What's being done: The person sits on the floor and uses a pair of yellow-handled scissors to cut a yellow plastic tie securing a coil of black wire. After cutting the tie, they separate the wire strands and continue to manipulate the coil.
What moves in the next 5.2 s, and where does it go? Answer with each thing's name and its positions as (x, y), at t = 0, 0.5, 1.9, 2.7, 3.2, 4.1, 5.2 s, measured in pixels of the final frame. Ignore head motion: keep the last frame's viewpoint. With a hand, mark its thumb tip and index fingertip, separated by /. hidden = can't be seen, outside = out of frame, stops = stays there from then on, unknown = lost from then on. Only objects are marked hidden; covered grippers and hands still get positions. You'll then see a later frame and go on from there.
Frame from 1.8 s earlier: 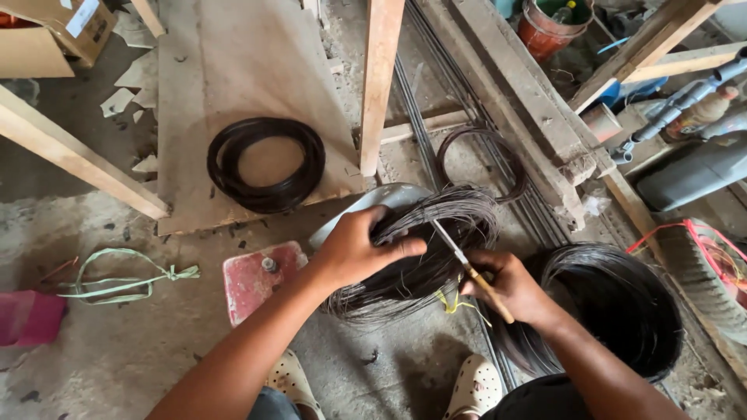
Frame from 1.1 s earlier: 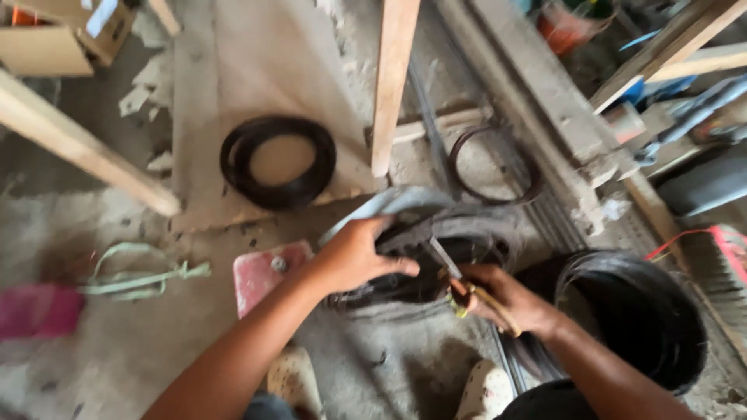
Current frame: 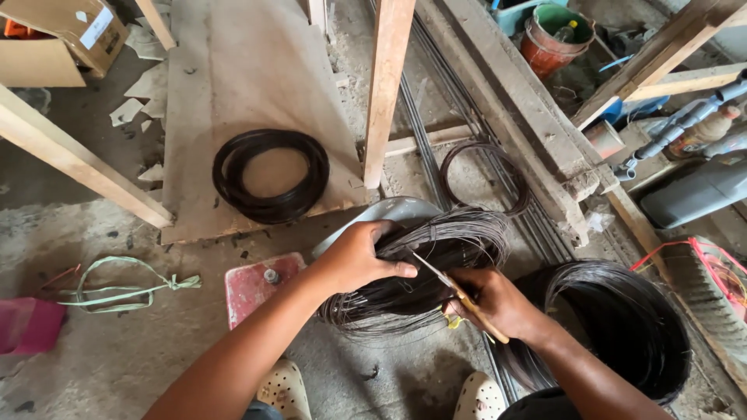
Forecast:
left hand: (419, 273)/(409, 242) (422, 277)/(413, 240) (418, 272)/(419, 238) (414, 268)/(407, 241) (407, 266)/(400, 242) (413, 262)/(401, 242) (406, 258)/(391, 243)
right hand: (441, 305)/(444, 295) (456, 297)/(448, 311) (477, 290)/(470, 328) (443, 299)/(467, 277) (460, 289)/(461, 320) (457, 291)/(462, 318) (449, 290)/(452, 325)

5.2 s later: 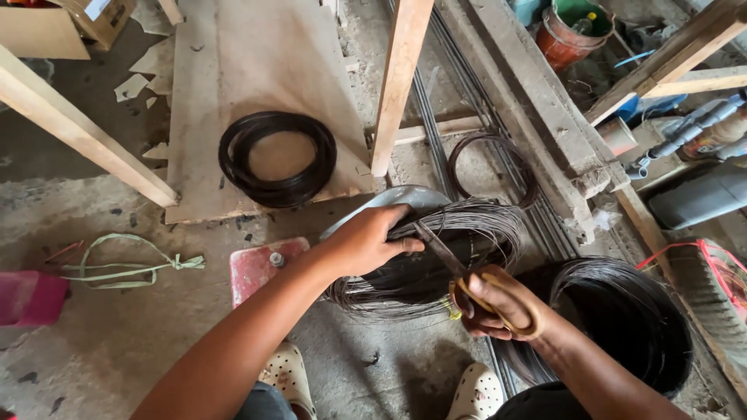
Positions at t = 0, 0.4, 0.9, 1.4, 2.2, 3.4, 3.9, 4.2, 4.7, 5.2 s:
yellow-handled scissors: (466, 278) (471, 265) (469, 276) (478, 262) (469, 272) (477, 259) (467, 280) (481, 261) (469, 280) (502, 251)
left hand: (422, 246)/(406, 230) (422, 246)/(407, 238) (424, 246)/(410, 236) (426, 249)/(405, 242) (424, 250)/(410, 238) (422, 249)/(405, 245) (425, 251)/(403, 238) (418, 248)/(400, 244) (421, 248)/(401, 243) (425, 251)/(406, 237)
right hand: (465, 280)/(465, 315) (460, 286)/(482, 265) (459, 293)/(469, 292) (478, 272)/(495, 256) (460, 300)/(472, 278) (479, 283)/(493, 253) (456, 296)/(464, 296) (483, 281)/(504, 252) (468, 288)/(472, 310) (507, 263)/(518, 237)

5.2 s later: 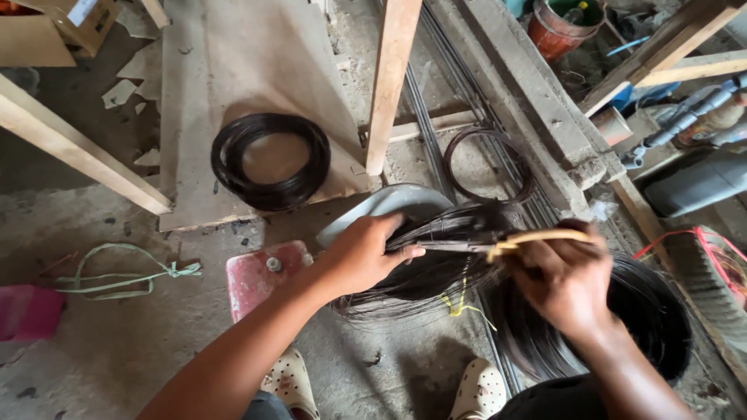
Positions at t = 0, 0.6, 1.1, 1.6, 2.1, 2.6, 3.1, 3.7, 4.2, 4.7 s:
yellow-handled scissors: (495, 247) (494, 247) (487, 255) (477, 300) (490, 314) (518, 321) (422, 355) (391, 344) (375, 375) (375, 375)
loose coil of black wire: (423, 262) (420, 257) (428, 263) (417, 260) (419, 260) (412, 233) (407, 199) (390, 201) (415, 204) (420, 231)
left hand: (418, 251)/(398, 237) (423, 248)/(399, 239) (434, 235)/(398, 255) (417, 226)/(395, 249) (403, 226)/(371, 256) (344, 200)/(333, 247) (328, 223)/(332, 259) (319, 222)/(322, 266) (344, 244)/(352, 278) (368, 263)/(356, 293)
right hand: (500, 260)/(510, 233) (500, 268)/(508, 241) (486, 280)/(507, 234) (472, 334)/(475, 287) (481, 341)/(494, 329) (508, 353)/(497, 307) (430, 379)/(428, 348) (399, 385)/(400, 365) (359, 268)/(363, 248) (397, 274)/(401, 256)

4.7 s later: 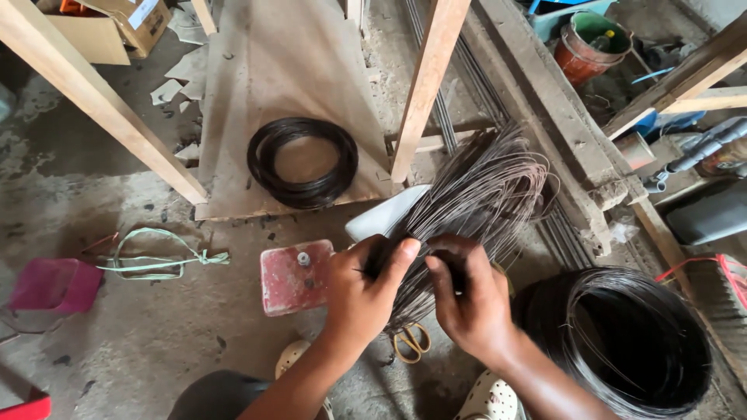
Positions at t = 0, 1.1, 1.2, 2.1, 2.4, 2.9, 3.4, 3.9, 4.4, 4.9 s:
loose coil of black wire: (458, 222) (465, 237) (468, 240) (486, 245) (482, 256) (473, 254) (456, 221) (477, 213) (483, 199) (450, 186)
left hand: (410, 246)/(395, 274) (433, 269)/(417, 273) (434, 269)/(408, 282) (438, 279)/(417, 290) (437, 279)/(403, 297) (445, 272)/(414, 285) (410, 235)/(394, 261) (465, 274)/(445, 249) (434, 252)/(431, 276) (402, 228)/(407, 262)
right hand: (433, 260)/(437, 244) (450, 267)/(447, 258) (454, 263)/(453, 254) (456, 301)/(447, 304) (459, 313)/(444, 313) (454, 271)/(453, 275) (370, 396)/(391, 300) (395, 339)/(405, 325) (396, 329)/(401, 303) (413, 357)/(415, 348)

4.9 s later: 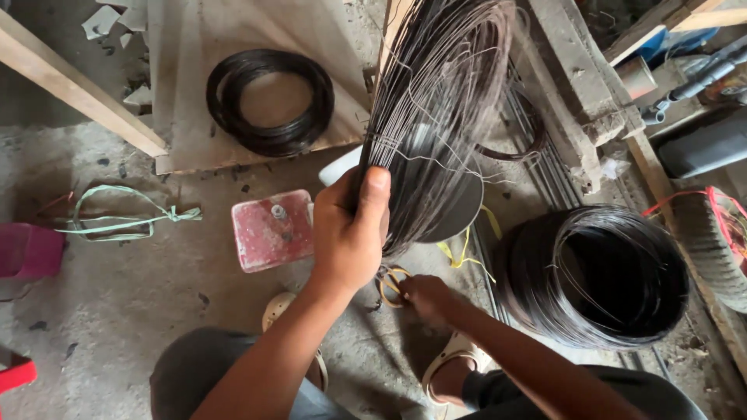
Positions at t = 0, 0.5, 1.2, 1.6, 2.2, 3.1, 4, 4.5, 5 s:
yellow-handled scissors: (391, 283) (393, 287) (409, 297) (485, 282) (487, 274) (491, 228) (498, 239) (497, 237) (497, 232)
loose coil of black wire: (437, 123) (438, 118) (431, 133) (423, 145) (436, 156) (446, 164) (461, 180) (458, 182) (453, 181)
left hand: (380, 177)/(387, 216) (368, 192)/(374, 228) (377, 181)/(373, 221) (361, 171)/(360, 216) (386, 198)/(391, 234) (402, 192)/(406, 217) (440, 168)/(435, 200) (453, 171)/(440, 203) (451, 179)/(441, 206)
right hand: (402, 304)/(404, 295) (398, 296)/(408, 281) (414, 315)/(419, 306) (503, 305)/(505, 287) (499, 277)/(450, 300) (481, 251)/(449, 279) (466, 262)/(469, 269) (477, 257)/(467, 280) (475, 251)/(462, 269)

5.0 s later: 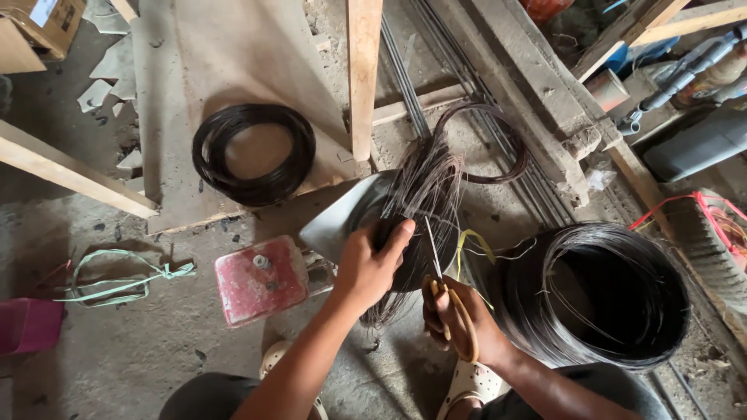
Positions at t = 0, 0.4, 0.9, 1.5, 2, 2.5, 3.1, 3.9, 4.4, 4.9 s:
yellow-handled scissors: (442, 288) (427, 279) (420, 277) (415, 270) (423, 272) (417, 270) (420, 269) (425, 269) (423, 272) (425, 279)
left hand: (409, 227)/(405, 252) (395, 225)/(396, 247) (385, 224)/(390, 231) (385, 230)/(390, 236) (391, 232)/(393, 249) (386, 234)/(390, 243) (384, 233)/(388, 237) (380, 233)/(386, 249) (381, 233)/(386, 245) (380, 232)/(386, 240)
right hand: (437, 299)/(432, 314) (427, 299)/(405, 297) (409, 293)/(397, 275) (415, 288)/(386, 267) (407, 269)/(403, 282) (407, 280)/(399, 289) (409, 279)/(408, 287) (415, 281)/(401, 275) (415, 285)/(410, 290) (414, 286)/(421, 302)

